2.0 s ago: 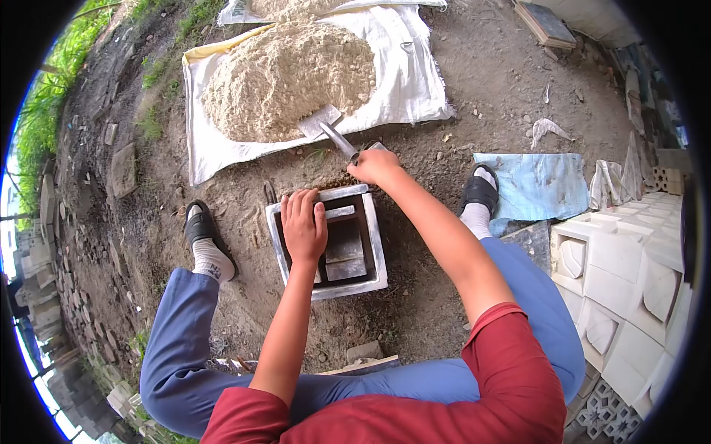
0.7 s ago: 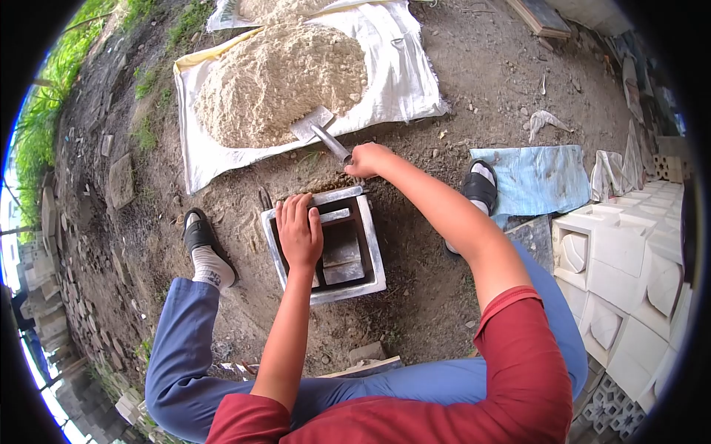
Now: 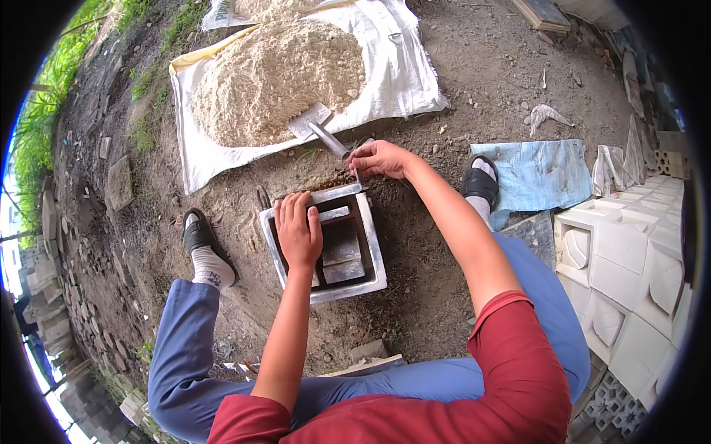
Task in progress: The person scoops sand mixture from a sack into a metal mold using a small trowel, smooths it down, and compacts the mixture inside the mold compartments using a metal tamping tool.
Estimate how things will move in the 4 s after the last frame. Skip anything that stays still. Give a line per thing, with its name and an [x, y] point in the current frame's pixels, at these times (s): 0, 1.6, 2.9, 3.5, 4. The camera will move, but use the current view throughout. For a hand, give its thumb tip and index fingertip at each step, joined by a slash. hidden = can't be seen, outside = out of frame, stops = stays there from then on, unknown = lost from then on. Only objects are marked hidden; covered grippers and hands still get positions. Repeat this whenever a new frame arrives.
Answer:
right hand: [351, 162]/[346, 161] [342, 164]/[353, 166] [353, 159]/[354, 164] [357, 149]/[344, 160] [365, 156]/[349, 159]

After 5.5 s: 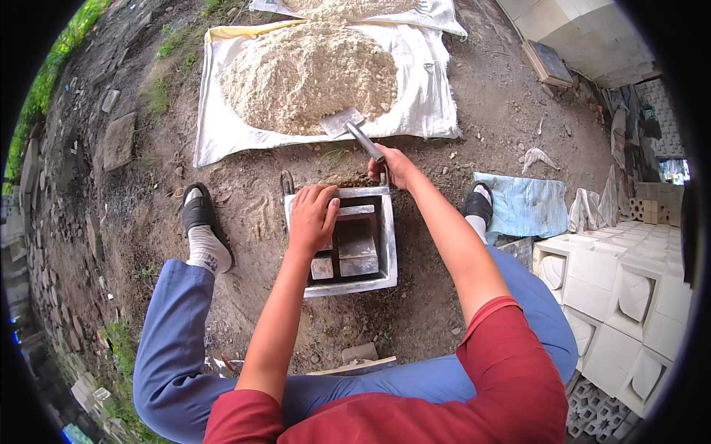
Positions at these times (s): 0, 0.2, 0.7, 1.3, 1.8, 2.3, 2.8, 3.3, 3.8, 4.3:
left hand: [336, 201]/[334, 189] [304, 193]/[301, 182] [278, 188]/[283, 179] stops
right hand: [371, 147]/[369, 161] [373, 137]/[371, 157] [373, 138]/[385, 163] [373, 156]/[374, 160] [384, 149]/[376, 166] [367, 152]/[377, 166] [372, 158]/[372, 166] [376, 144]/[376, 163] [375, 152]/[368, 161] [369, 159]/[369, 169]

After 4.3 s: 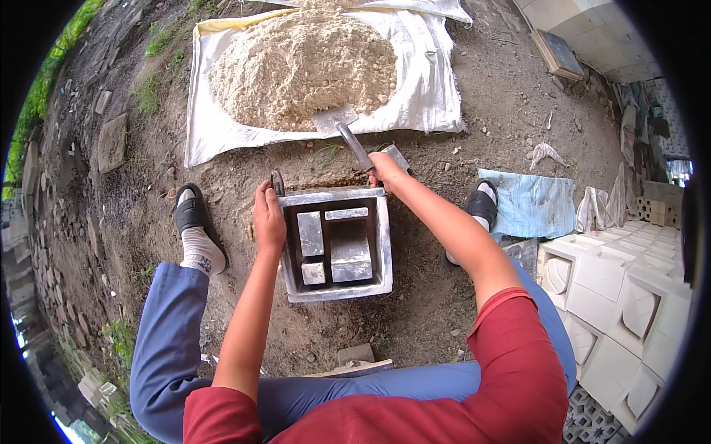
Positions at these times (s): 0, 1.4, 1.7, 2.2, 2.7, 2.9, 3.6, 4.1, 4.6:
small trowel with dark handle: [341, 127] [345, 120] [347, 110] [351, 79] [346, 81] [347, 87] stops
left hand: [270, 190]/[269, 181] [271, 191]/[272, 182] [271, 191]/[271, 182] [357, 177]/[347, 172] [360, 174]/[346, 179] [359, 174]/[347, 179] [354, 177]/[346, 177] [348, 173]/[342, 172] [342, 173]/[337, 172]
right hand: [365, 156]/[365, 166] [356, 137]/[363, 133] [361, 121]/[371, 113] [374, 91]/[370, 106] [368, 99]/[368, 105] [390, 136]/[389, 140] [373, 158]/[356, 156] [365, 161]/[359, 161] [357, 157]/[359, 164]

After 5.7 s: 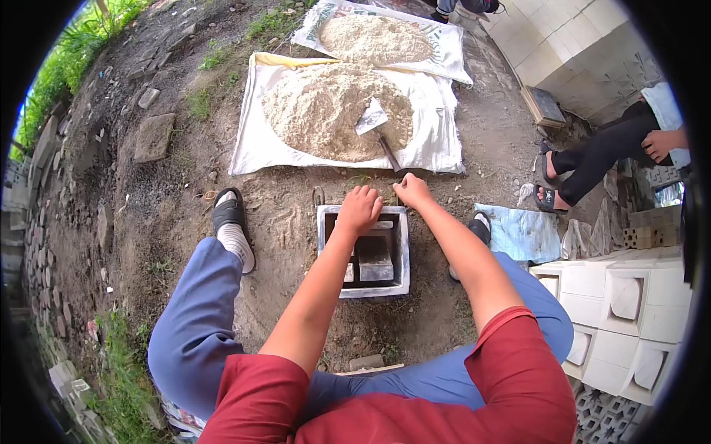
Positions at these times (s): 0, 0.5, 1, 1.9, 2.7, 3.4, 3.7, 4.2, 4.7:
square metal block mold: [363, 251] [363, 251] [361, 250] [361, 247] [360, 250] [341, 266] [342, 266] [346, 248] [343, 253]
left hand: [380, 199]/[373, 199] [315, 238]/[305, 238] [327, 243]/[315, 244] [326, 245]/[317, 256] [319, 248]/[320, 259] [296, 273]/[308, 274] [296, 269]/[307, 271] [300, 251]/[311, 255] [298, 259]/[309, 259]
right hand: [394, 185]/[404, 183] [410, 221]/[420, 221] [398, 233]/[406, 234] [401, 229]/[393, 241] [401, 238]/[396, 254] [382, 255]/[380, 269] [381, 257]/[383, 273] [383, 236]/[385, 254] [382, 245]/[381, 258]

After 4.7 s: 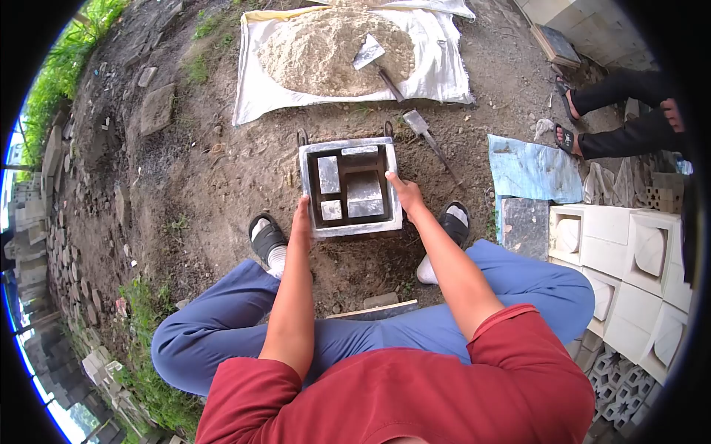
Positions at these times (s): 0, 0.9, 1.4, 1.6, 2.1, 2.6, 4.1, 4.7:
left hand: [304, 195]/[317, 196] [302, 202]/[318, 203] [305, 169]/[285, 169] [342, 150]/[323, 138] [351, 115]/[342, 110] [346, 112]/[343, 114] [321, 119]/[316, 121] [364, 119]/[352, 115]
right hand: [387, 174]/[390, 189] [387, 184]/[388, 197] [395, 181]/[399, 195] [417, 148]/[419, 148] [381, 129]/[387, 137] [380, 131]/[385, 138] [368, 110]/[385, 122] [371, 109]/[386, 122]

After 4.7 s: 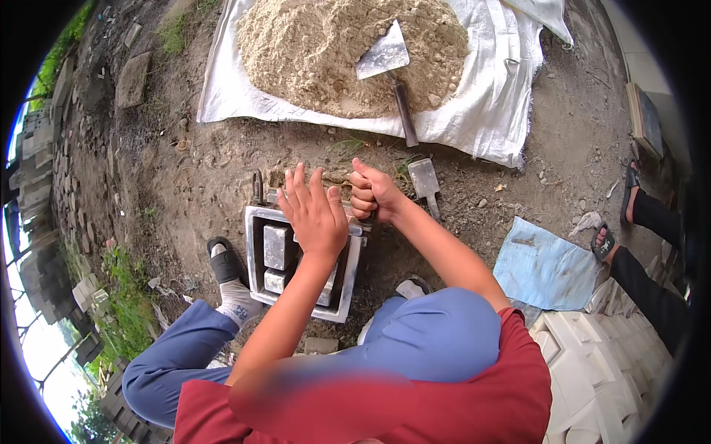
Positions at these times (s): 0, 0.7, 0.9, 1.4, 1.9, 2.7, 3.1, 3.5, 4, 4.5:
square metal block mold: [303, 262] [304, 261] [304, 261] [303, 262] [302, 263] [303, 262] [298, 261] [301, 261] [290, 278] [295, 275]
left hand: [332, 188]/[320, 170] [333, 187]/[319, 170] [332, 186]/[319, 169] [331, 186]/[319, 170] [334, 186]/[320, 170] [234, 189]/[229, 176] [224, 190]/[249, 179] [226, 194]/[256, 190] [242, 211]/[254, 195] [244, 215]/[257, 202]
right hand: [358, 157]/[373, 185] [359, 157]/[365, 185] [371, 155]/[370, 187] [360, 163]/[370, 188] [360, 162]/[367, 187] [381, 169]/[370, 185] [374, 188]/[375, 188] [323, 189]/[329, 175] [342, 239]/[358, 216] [346, 235]/[360, 217]

